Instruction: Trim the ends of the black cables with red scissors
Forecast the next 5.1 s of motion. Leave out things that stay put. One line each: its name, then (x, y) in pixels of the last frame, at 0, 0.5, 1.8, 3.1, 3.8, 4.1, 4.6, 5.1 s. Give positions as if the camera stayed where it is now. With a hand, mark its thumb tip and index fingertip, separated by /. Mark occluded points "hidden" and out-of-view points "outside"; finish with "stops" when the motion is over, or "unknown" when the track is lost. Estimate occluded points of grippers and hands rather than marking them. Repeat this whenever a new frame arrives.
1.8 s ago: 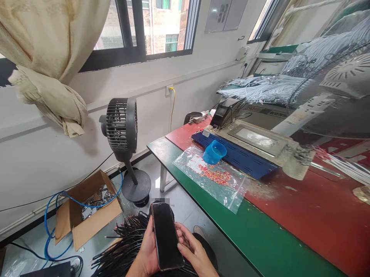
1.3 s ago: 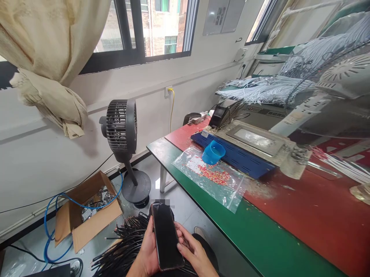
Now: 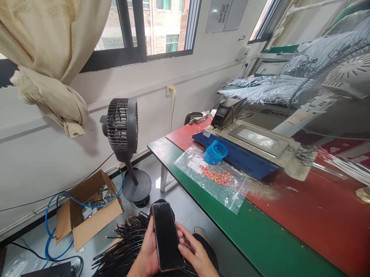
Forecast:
right hand: (180, 244)/(174, 223) (179, 269)/(174, 223) stops

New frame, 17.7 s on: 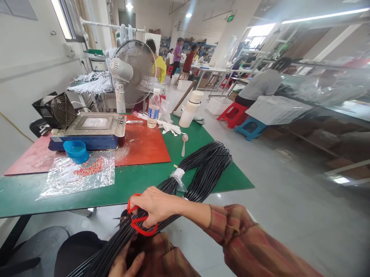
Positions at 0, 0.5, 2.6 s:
bundle of black cables: (161, 197) (159, 196) outside
left hand: (139, 254)/(135, 237) (157, 231)/(153, 220) outside

